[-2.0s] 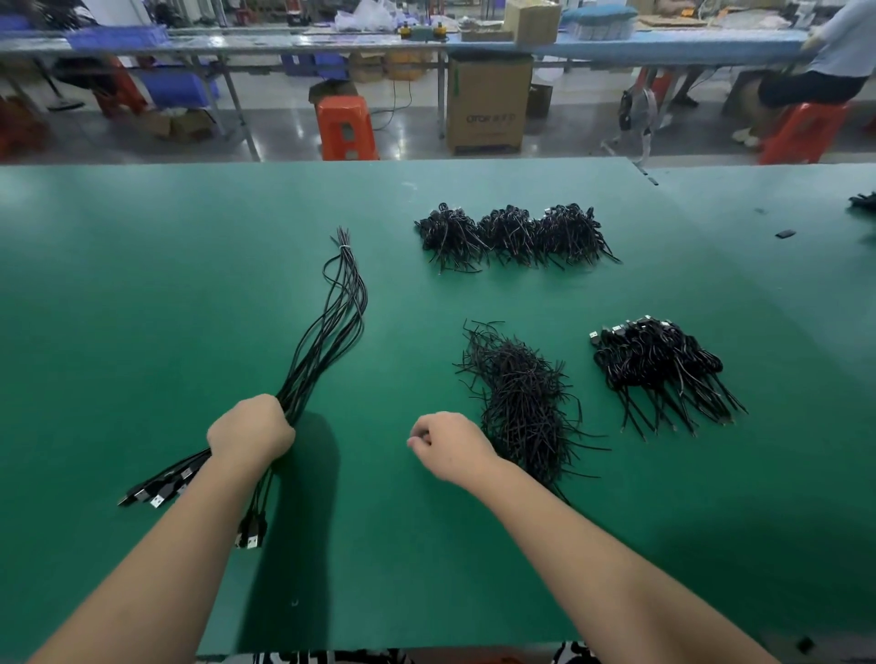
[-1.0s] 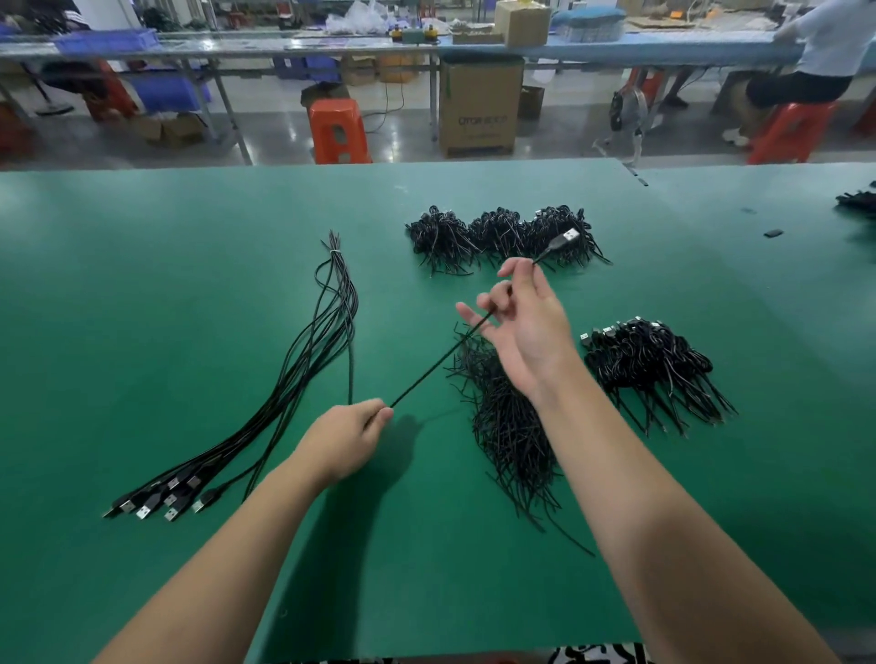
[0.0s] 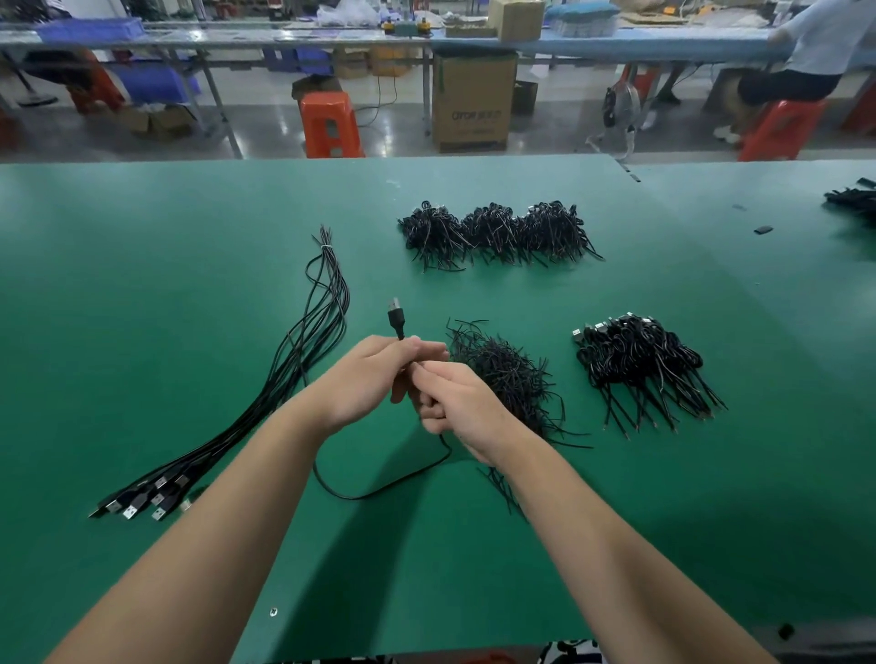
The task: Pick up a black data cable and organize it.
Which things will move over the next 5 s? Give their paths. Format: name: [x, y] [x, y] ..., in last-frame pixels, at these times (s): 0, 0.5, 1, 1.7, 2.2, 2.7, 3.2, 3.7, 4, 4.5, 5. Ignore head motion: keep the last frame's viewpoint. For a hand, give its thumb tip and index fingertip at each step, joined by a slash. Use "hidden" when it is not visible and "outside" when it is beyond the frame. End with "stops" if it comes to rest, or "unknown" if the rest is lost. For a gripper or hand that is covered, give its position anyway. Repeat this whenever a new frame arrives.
black USB data cable: [404, 476] [428, 489] [428, 464] [412, 427] [397, 397] [410, 387] [390, 385] [392, 391] [401, 403] [406, 404] [397, 417]
left hand: [414, 337]/[446, 348] [415, 396]/[414, 443] [401, 362]/[422, 346] [411, 407]/[409, 447] [374, 345]/[406, 347] [408, 398]/[408, 421] [384, 345]/[410, 352] [396, 349]/[415, 357] [419, 370]/[439, 388] [403, 388]/[393, 417] [406, 407]/[398, 422]
right hand: [407, 360]/[401, 396] [425, 383]/[439, 407] [422, 375]/[431, 401] [419, 401]/[425, 419] [406, 404]/[410, 425] [433, 375]/[437, 391] [404, 396]/[406, 419] [397, 420]/[391, 411] [383, 427]/[389, 413] [406, 421]/[419, 420] [395, 439]/[402, 436]

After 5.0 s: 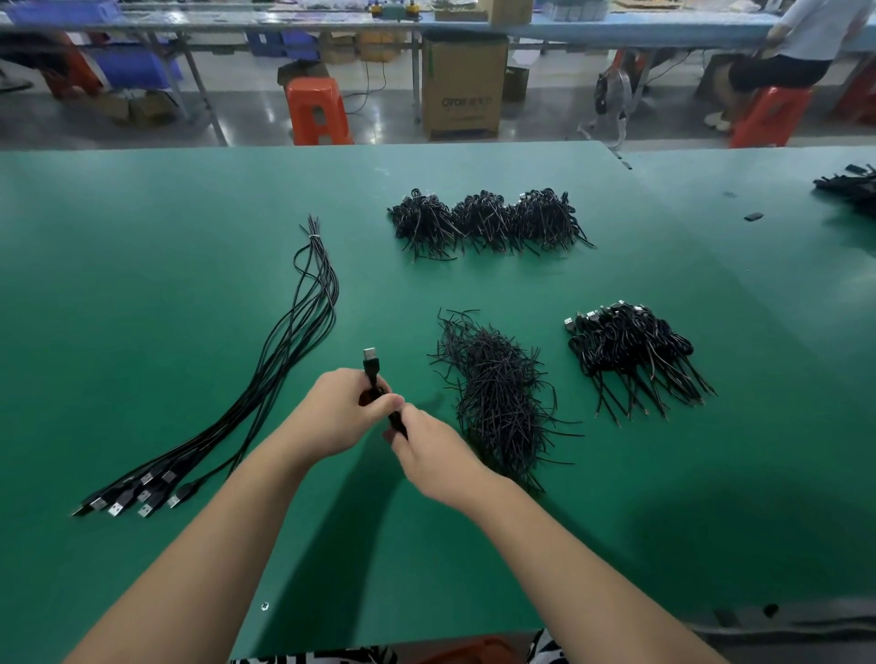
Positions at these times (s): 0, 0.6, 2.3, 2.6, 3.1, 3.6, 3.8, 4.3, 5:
black twist tie: hidden hidden hidden [388, 334] [400, 399] [393, 401] [393, 401] hidden hidden
left hand: [397, 398]/[389, 413] [395, 347]/[379, 320] [420, 363]/[420, 365] [364, 347]/[374, 343] [378, 415]/[388, 412] [366, 415]/[365, 420] [363, 408]/[378, 414] [372, 407]/[381, 413] [375, 408]/[381, 416]
right hand: [386, 430]/[393, 427] [384, 417]/[386, 435] [395, 439]/[386, 442] [389, 410]/[395, 434] [390, 411]/[395, 436] [391, 410]/[396, 435] [383, 413]/[377, 439] [378, 425]/[394, 446] [374, 425]/[381, 435]

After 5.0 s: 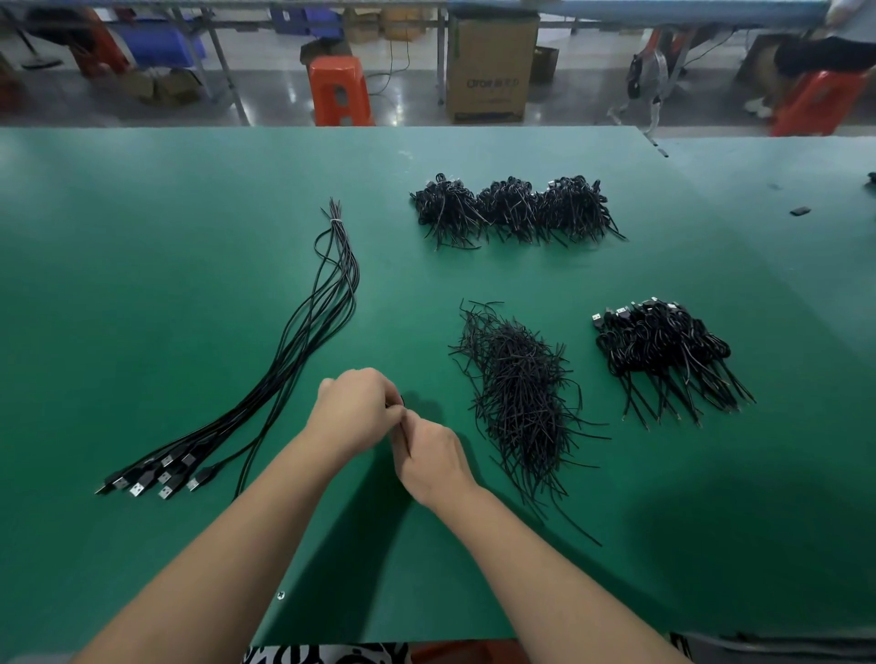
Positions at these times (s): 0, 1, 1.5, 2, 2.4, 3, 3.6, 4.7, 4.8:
black USB data cable: hidden [418, 359] [448, 384] [427, 356] [442, 383] [433, 381] [439, 366] [465, 391] [476, 385]
left hand: [395, 401]/[400, 409] [406, 366]/[409, 373] [420, 366]/[417, 375] [410, 363]/[408, 369] [408, 371]/[411, 376] [411, 370]/[410, 381] [418, 362]/[416, 370] [456, 382]/[434, 351] [468, 376]/[444, 348]
right hand: [393, 419]/[400, 428] [417, 374]/[409, 355] [430, 349]/[431, 354] [422, 365]/[417, 358] [429, 361]/[424, 354] [432, 360]/[440, 357] [439, 356]/[430, 358] [464, 385]/[452, 381] [475, 381]/[466, 374]

